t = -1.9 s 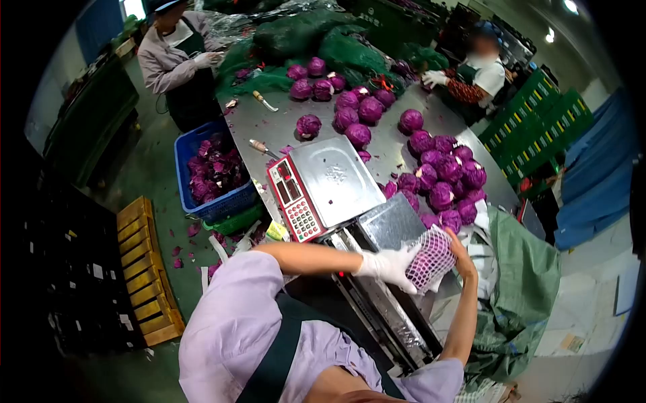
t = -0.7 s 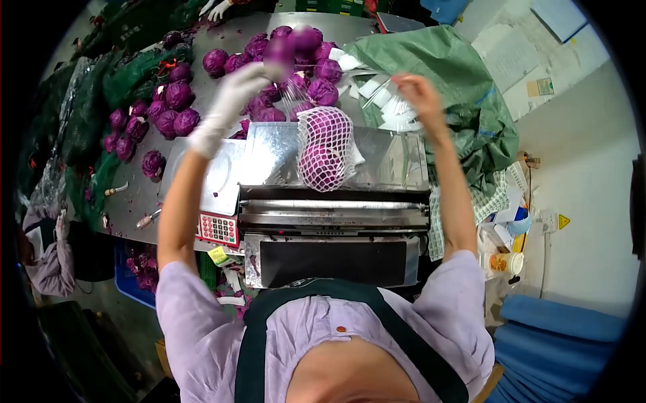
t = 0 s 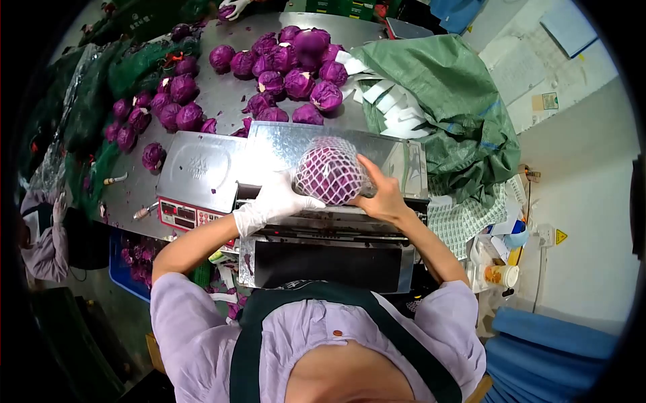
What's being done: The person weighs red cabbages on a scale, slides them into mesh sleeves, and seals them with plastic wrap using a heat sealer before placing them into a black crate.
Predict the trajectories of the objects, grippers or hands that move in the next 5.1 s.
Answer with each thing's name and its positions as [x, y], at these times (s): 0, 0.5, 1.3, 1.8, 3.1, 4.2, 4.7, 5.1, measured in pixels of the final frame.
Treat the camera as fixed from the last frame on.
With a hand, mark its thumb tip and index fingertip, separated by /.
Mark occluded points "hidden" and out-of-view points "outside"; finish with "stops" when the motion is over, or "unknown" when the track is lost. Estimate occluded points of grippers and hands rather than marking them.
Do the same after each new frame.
pair of red cabbages in white mesh: [330, 171] [341, 148] [326, 295] [319, 289] [327, 327] [417, 334] [412, 318] [417, 319]
clear plastic wrap: [331, 181] [345, 161] [318, 260] [322, 278] hidden hidden hidden hidden
left hand: [324, 204]/[314, 176] [342, 121]/[313, 111] [324, 296]/[303, 307] [281, 265]/[290, 293] [350, 308]/[349, 301] [418, 303]/[414, 299] [376, 282]/[371, 274] [268, 200]/[270, 193]
right hand: [345, 200]/[361, 154] [355, 128]/[377, 125] [341, 296]/[339, 285] [351, 289]/[351, 300] [312, 285]/[309, 283] [435, 339]/[428, 330] [432, 324]/[431, 329] [358, 265]/[357, 259]

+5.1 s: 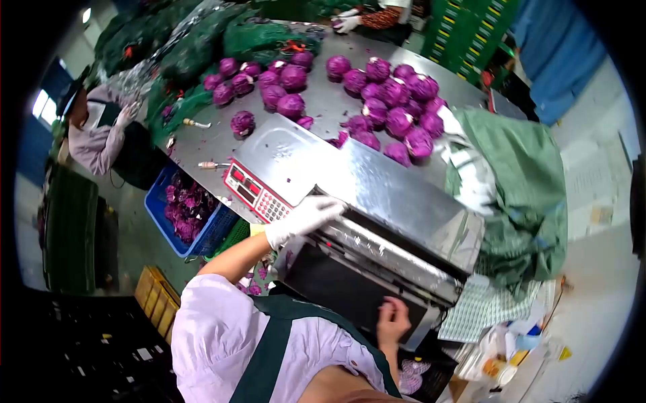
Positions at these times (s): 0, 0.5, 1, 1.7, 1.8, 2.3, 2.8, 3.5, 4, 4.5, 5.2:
dark red cabbage: [242, 124] [242, 124] [234, 126] [282, 152] [282, 152] [282, 152] [255, 151] [255, 145] stops
red cabbage: [358, 127] [358, 127] [358, 127] [358, 127] [358, 127] [329, 91] [281, 147] stops
white mesh sleeve: hidden hidden hidden hidden hidden hidden hidden [326, 174] [345, 230] [279, 196] [271, 155]
left hand: [340, 211]/[343, 207] [254, 107]/[235, 99] [241, 118]/[234, 120] [331, 130]/[326, 110] [356, 123]/[349, 107] [336, 93]/[333, 84] [262, 129]/[254, 136] [315, 204]/[317, 190] [288, 202]/[296, 204] [223, 189]/[237, 187] [235, 153]/[241, 155]
right hand: [387, 304]/[389, 299] [333, 270]/[335, 266] [336, 271]/[337, 267] [338, 281]/[340, 274] [339, 280]/[341, 274] [418, 242]/[421, 237] [456, 214]/[453, 201] [324, 166]/[340, 141] [295, 191]/[294, 187] [304, 191]/[304, 190] [317, 146]/[318, 142]

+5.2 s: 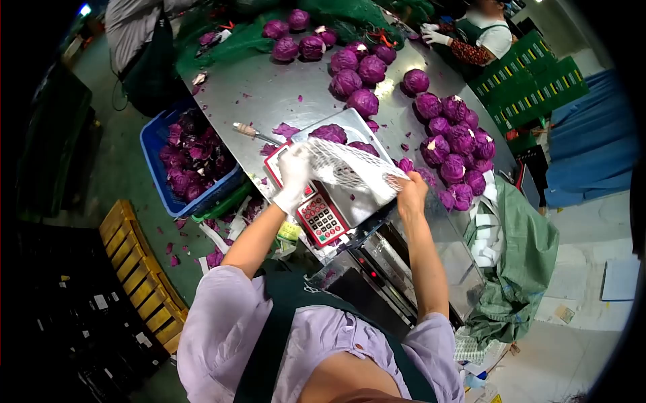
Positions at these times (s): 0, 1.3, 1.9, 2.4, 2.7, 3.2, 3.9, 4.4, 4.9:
dark red cabbage: [328, 137] [330, 151] [339, 161] hidden hidden hidden hidden hidden hidden
red cabbage: [361, 154] [375, 160] [375, 162] hidden hidden hidden hidden hidden hidden
white mesh sleeve: [351, 167] [354, 155] [359, 161] [425, 211] [456, 249] [467, 264] [462, 260] stops
clear plastic wrap: hidden hidden hidden hidden hidden [445, 309] [437, 305] [434, 318] [445, 314]
left hand: [309, 145]/[312, 149] [325, 135]/[338, 137] [323, 142]/[321, 116] [398, 235]/[422, 209] [447, 282]/[467, 259] [451, 276]/[468, 272] [394, 267]/[404, 266] [392, 297]/[387, 299] [412, 296]/[403, 295]
right hand: [398, 177]/[399, 172] [391, 136]/[380, 134] [407, 149]/[405, 155] [454, 196]/[440, 183] [483, 230]/[472, 224] [501, 252]/[497, 247] [446, 320]/[446, 315] [469, 365]/[466, 368] [439, 315]/[449, 306]

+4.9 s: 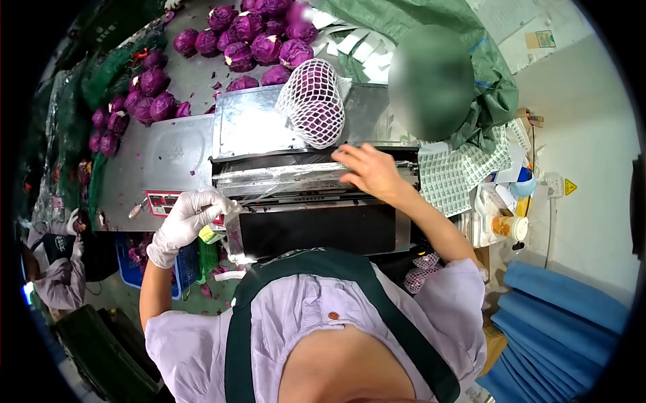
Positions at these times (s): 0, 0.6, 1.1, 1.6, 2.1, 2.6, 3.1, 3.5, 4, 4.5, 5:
white mesh sleeve: [313, 103] [313, 103] [312, 105] [310, 120] [307, 89] [306, 94] [318, 256] [313, 253] [314, 253] [319, 257] [310, 307]
clear plastic wrap: [288, 186] [276, 156] [308, 108] [306, 122] [304, 104] [295, 122] [293, 246] [306, 245] [308, 253] [315, 259] [310, 288]
left hand: [225, 211]/[223, 217] [85, 224]/[85, 212] [286, 121]/[289, 94] [309, 161]/[292, 119] [300, 51]/[279, 87] [303, 127]/[286, 89] [310, 283]/[304, 250] [299, 256]/[300, 253] [261, 249]/[252, 254] [301, 258]/[306, 239] [305, 276]/[323, 281]
right hand: [348, 175]/[345, 156] [516, 171]/[506, 177] [346, 147]/[351, 96] [332, 162]/[343, 94] [319, 56]/[341, 57] [305, 117]/[331, 73] [328, 266]/[338, 236] [329, 254]/[338, 240] [364, 244]/[372, 256] [321, 252]/[320, 247] [312, 247]/[320, 246]

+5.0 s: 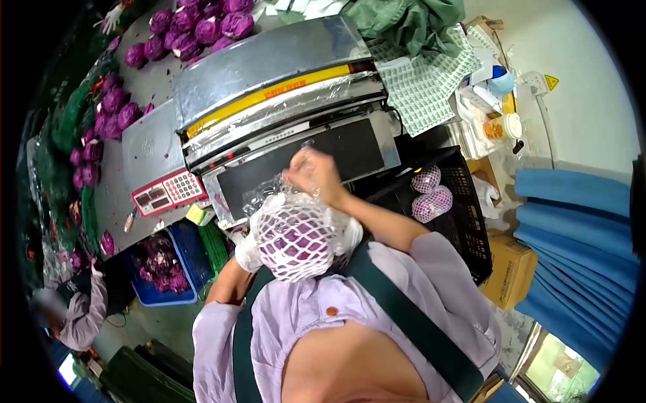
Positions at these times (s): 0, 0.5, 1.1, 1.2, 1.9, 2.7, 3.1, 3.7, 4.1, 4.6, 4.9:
white mesh sleeve: [300, 237] [326, 227] [399, 217] [411, 218] [437, 226] hidden hidden hidden hidden hidden hidden
red cabbage: [128, 115] [128, 115] [128, 115] [128, 115] [128, 115] [128, 115] [124, 116] [118, 113] [131, 143] [121, 170] [123, 172]
white mesh sleeve: hidden hidden hidden hidden hidden hidden hidden hidden hidden outside [257, 14]
clear plastic wrap: [288, 207] [316, 199] hidden hidden hidden hidden hidden hidden hidden hidden hidden
left hand: [282, 198]/[305, 201] [308, 204]/[323, 192] [380, 188]/[389, 196] [405, 194]/[403, 196] [379, 194]/[376, 190] [174, 157]/[182, 152] [131, 117]/[109, 118] [124, 125]/[109, 100] [143, 156]/[120, 132] [92, 177]/[90, 174] [115, 173]/[110, 169]
right hand: [286, 171]/[295, 169] [325, 206]/[314, 201] [419, 242]/[413, 204] [418, 229]/[419, 209] [441, 222]/[444, 231] [261, 184]/[259, 180] [261, 179]/[260, 174] [252, 87]/[252, 82] [325, 9]/[319, 6] outside [193, 30]/[187, 36]

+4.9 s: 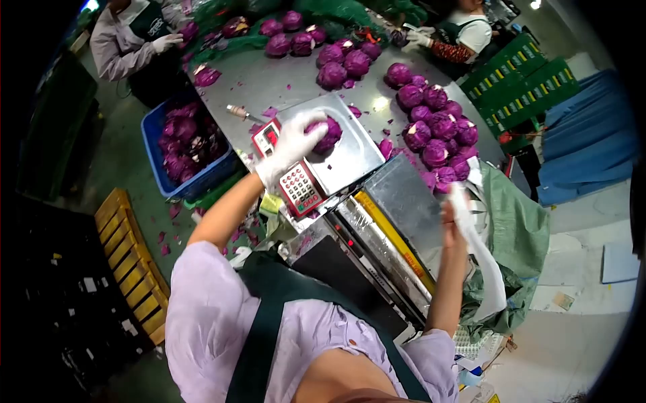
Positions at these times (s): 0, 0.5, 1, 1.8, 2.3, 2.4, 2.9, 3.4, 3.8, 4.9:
red cabbage: [323, 134] [318, 132] [318, 132] [318, 132] [318, 132] [318, 132] [341, 138] [353, 128] [339, 134] [339, 134]
red cabbage: [303, 43] [303, 43] [304, 44] [304, 64] [331, 106] [326, 101] [326, 101] [326, 101] [326, 103] [319, 101]
white mesh sleeve: [479, 252] [423, 176] [411, 199] [407, 194] [397, 190] [418, 205] [464, 298] [468, 282] [409, 181] [395, 168]
left hand: [328, 132]/[328, 118] [326, 97]/[325, 91] [304, 56]/[306, 35] [309, 68]/[315, 51] [323, 110]/[348, 90] [323, 108]/[343, 82] [337, 152]/[353, 120] [341, 140]/[370, 116] [343, 107]/[352, 86] [338, 144]/[349, 152]
right hand: [464, 196]/[458, 189] [443, 161]/[443, 162] [423, 170]/[424, 174] [423, 168]/[423, 171] [430, 168]/[429, 169] [437, 171]/[434, 172] [442, 234]/[441, 235] [436, 219]/[434, 218] [370, 168]/[368, 167] [399, 181]/[395, 173]

